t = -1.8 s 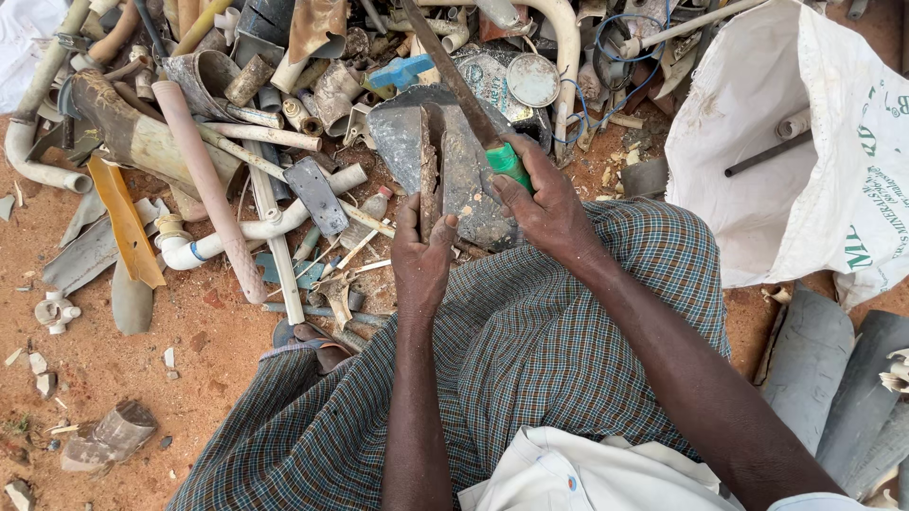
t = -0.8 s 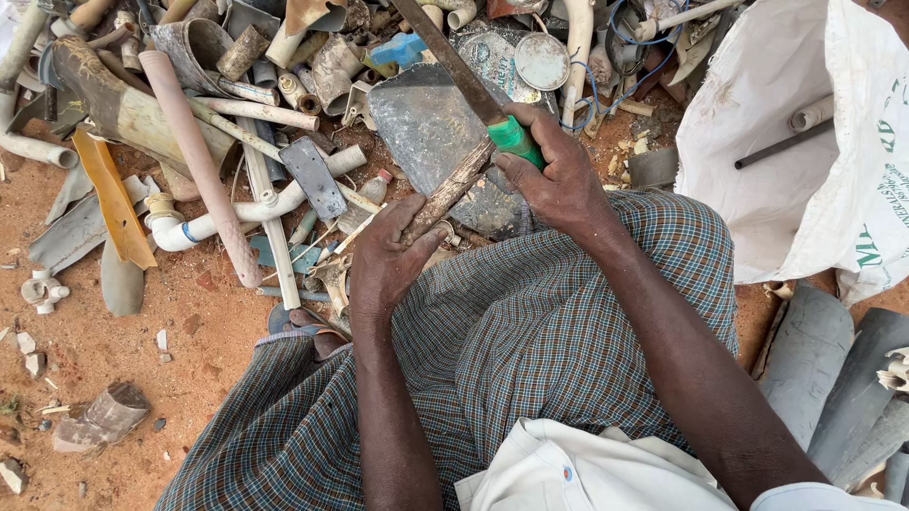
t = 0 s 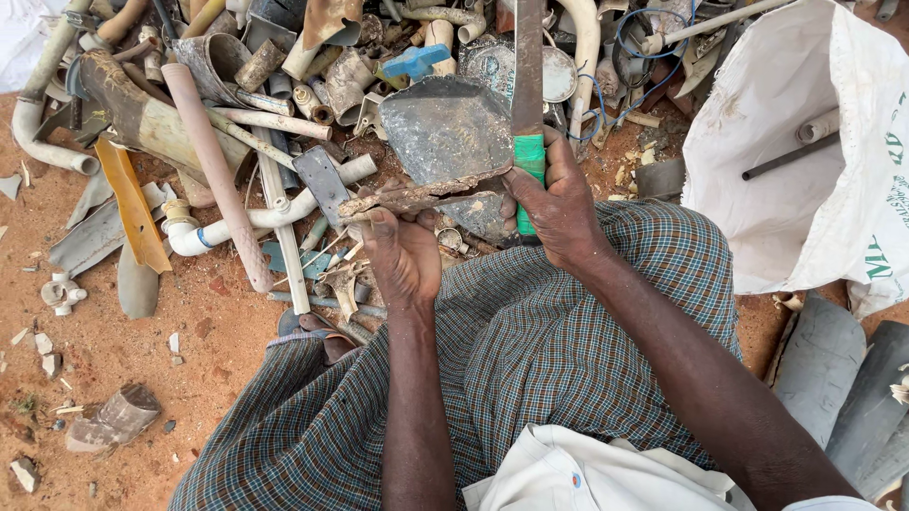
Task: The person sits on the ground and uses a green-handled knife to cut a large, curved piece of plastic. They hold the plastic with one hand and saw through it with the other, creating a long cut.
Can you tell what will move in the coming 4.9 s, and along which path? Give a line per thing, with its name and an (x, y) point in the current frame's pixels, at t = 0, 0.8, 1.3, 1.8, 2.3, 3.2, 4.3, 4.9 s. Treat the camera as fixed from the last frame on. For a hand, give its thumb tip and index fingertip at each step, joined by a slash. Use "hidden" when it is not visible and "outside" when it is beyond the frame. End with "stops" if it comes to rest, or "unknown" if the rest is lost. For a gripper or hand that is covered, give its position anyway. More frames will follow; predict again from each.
green-handled knife: (528, 108) (402, 256) (398, 269) (411, 242) (420, 247) (417, 275) (428, 229) (413, 253)
short dirty brown pipe: (423, 190) (243, 248) (252, 223) (270, 227) (289, 208) (293, 213) (348, 204) (345, 227)
left hand: (381, 214)/(373, 193) (231, 254)/(246, 223) (253, 241)/(265, 213) (263, 207)/(261, 201) (288, 202)/(294, 193) (285, 214)/(294, 184) (335, 205)/(368, 194) (290, 217)/(312, 199)
right hand: (510, 171)/(521, 129) (474, 289)/(450, 252) (460, 304)/(429, 262) (481, 244)/(429, 235) (457, 268)/(429, 233) (448, 290)/(427, 257) (473, 256)/(440, 222) (437, 287)/(416, 236)

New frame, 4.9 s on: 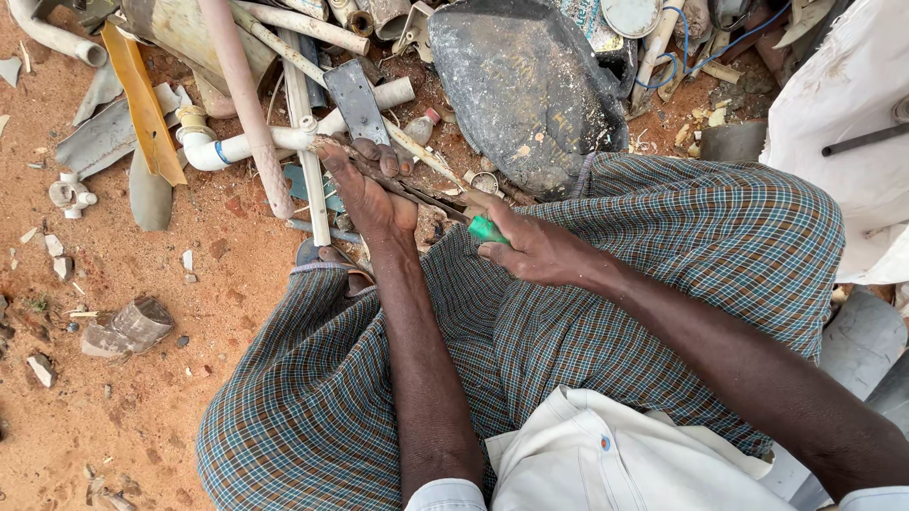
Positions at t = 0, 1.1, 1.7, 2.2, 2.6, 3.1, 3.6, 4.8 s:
green-handled knife: (452, 212) (455, 204) (482, 176) (478, 140) (480, 157) (480, 152) (499, 157) (448, 169)
short dirty brown pipe: (376, 173) (379, 176) (365, 143) (411, 128) (413, 138) (413, 126) (353, 118) hidden
left hand: (317, 156)/(341, 137) (310, 151)/(341, 148) (323, 151)/(325, 142) (389, 148)/(362, 132) (426, 146)/(401, 121) (420, 146)/(391, 125) (363, 124)/(290, 126) (267, 181)/(275, 160)
right hand: (474, 252)/(457, 193) (487, 243)/(477, 197) (513, 207)/(511, 169) (493, 194)/(489, 161) (493, 197)/(499, 151) (501, 200)/(501, 158) (509, 191)/(520, 153) (475, 209)/(476, 169)

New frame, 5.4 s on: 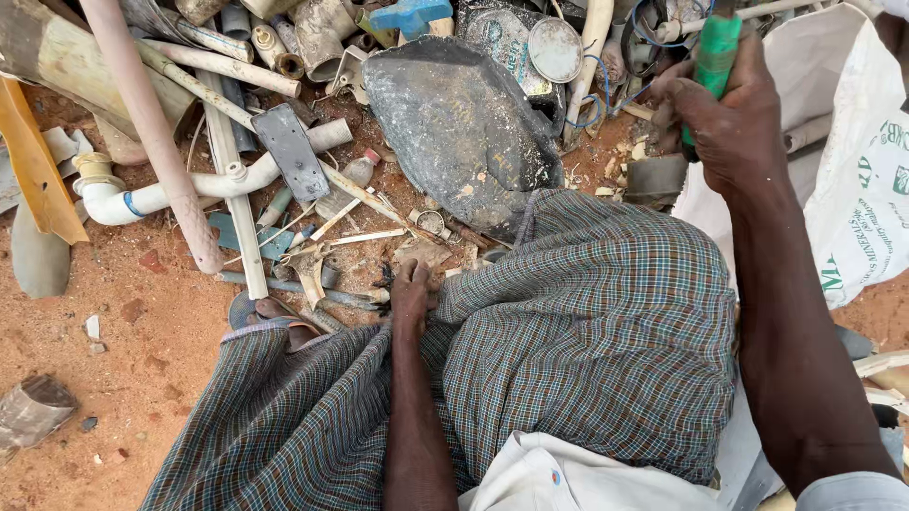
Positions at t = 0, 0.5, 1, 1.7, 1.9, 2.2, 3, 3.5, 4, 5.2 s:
green-handled knife: (719, 35) (559, 136) (608, 14) (510, 249) (509, 239) (543, 223) hidden hidden hidden (770, 100)
large curved gray and amber plastic piece: (463, 133) (463, 133) (503, 98) (457, 179) (449, 187) (444, 192) (84, 113) (274, 95) (156, 74) (350, 145)
left hand: (424, 266)/(417, 262) (415, 280)/(412, 277) (414, 240)/(407, 233) (402, 215)/(400, 208) (412, 218)/(405, 215) (406, 225)/(408, 224) (226, 200)/(246, 201) (324, 188)/(319, 173) (242, 209)/(245, 219) (380, 231)/(386, 228)
right hand: (670, 84)/(699, 65) (549, 174)/(567, 153) (613, 58)/(627, 33) (545, 267)/(549, 245) (591, 331)/(597, 311) (614, 344)/(620, 326) (604, 346)/(609, 327) (596, 344)/(601, 325) (573, 342)/(578, 321) (743, 181)/(743, 127)

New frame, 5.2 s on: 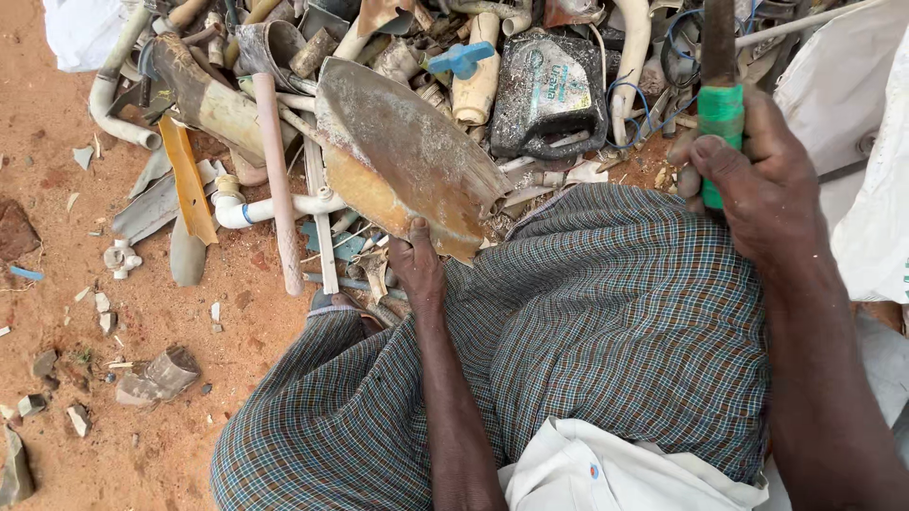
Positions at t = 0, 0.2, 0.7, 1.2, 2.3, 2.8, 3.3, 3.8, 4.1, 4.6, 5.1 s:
green-handled knife: (719, 71) (506, 171) (467, 209) (460, 228) (429, 258) (459, 271) (434, 271) (456, 263) (450, 259) (441, 262) (426, 255)
large curved gray and amber plastic piece: (403, 159) (407, 160) (381, 159) (362, 180) (368, 180) (368, 181) (372, 190) (362, 193) (357, 191) (367, 187) (388, 183)
left hand: (419, 219)/(426, 219) (422, 218)/(427, 220) (361, 232)/(375, 232) (342, 247)/(352, 242) (367, 240)/(375, 239) (356, 229)/(330, 218) (350, 235)/(328, 239) (331, 232)/(322, 232) (316, 248)/(306, 245) (341, 242)/(338, 235) (355, 233)/(359, 233)
right hand: (704, 142)/(706, 98) (521, 234)/(519, 197) (483, 255)/(480, 232) (478, 260)/(479, 236) (466, 296)/(467, 268) (469, 303)/(469, 280) (463, 305)/(464, 278) (468, 297)/(472, 275) (463, 300)/(463, 276) (466, 301)/(465, 278) (457, 304)/(458, 275)

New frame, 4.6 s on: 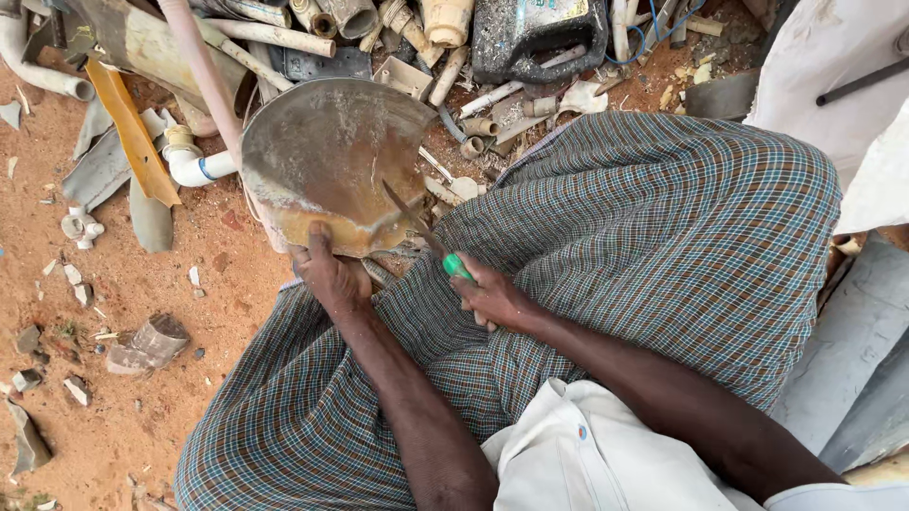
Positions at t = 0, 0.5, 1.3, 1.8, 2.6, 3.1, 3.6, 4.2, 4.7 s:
green-handled knife: (430, 238) (411, 235) (420, 213) (391, 227) (425, 231) (438, 220) (431, 225) (425, 254) (421, 243)
large curved gray and amber plastic piece: (335, 165) (357, 160) (347, 178) (338, 174) (280, 152) (311, 143) (306, 148) (323, 145) (319, 138)
left hand: (315, 232)/(312, 222) (327, 224)/(334, 220) (321, 230)/(314, 216) (313, 230)/(308, 218) (269, 236)/(273, 227) (306, 232)/(316, 223) (300, 234)/(312, 239) (318, 231)/(321, 221) (324, 237)/(336, 227)
right hand: (460, 280)/(459, 252) (451, 288)/(450, 252) (438, 255)/(442, 228) (430, 263)/(424, 230) (461, 270)/(459, 237) (467, 253)/(470, 221) (471, 261)/(468, 229) (452, 288)/(450, 246) (443, 275)/(441, 243)

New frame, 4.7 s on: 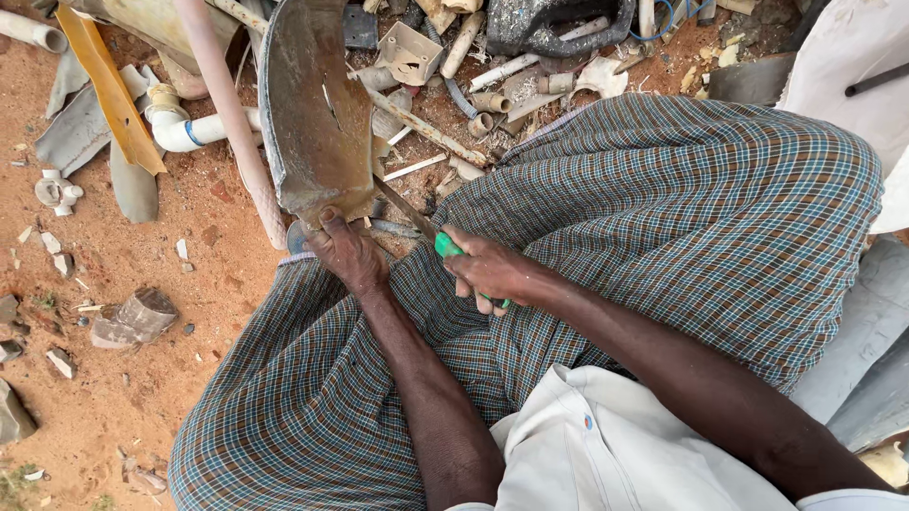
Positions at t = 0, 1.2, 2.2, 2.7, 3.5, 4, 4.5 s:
green-handled knife: (426, 227) (401, 218) (409, 257) (408, 233) (430, 206) (465, 174) (478, 159)
large curved gray and amber plastic piece: (318, 111) (308, 117) (305, 129) (300, 132) (318, 116) (365, 151) (382, 156)
left hand: (323, 217)/(335, 207) (315, 232)/(313, 216) (313, 240)/(309, 222) (309, 242)/(317, 228) (337, 218)/(350, 208) (417, 227)/(429, 212) (332, 253)/(356, 218)
right hand: (449, 262)/(446, 227) (421, 248)/(420, 236) (425, 275)/(429, 247) (421, 255)/(419, 230) (436, 253)/(441, 218) (454, 219)/(471, 176) (466, 218)/(494, 168)

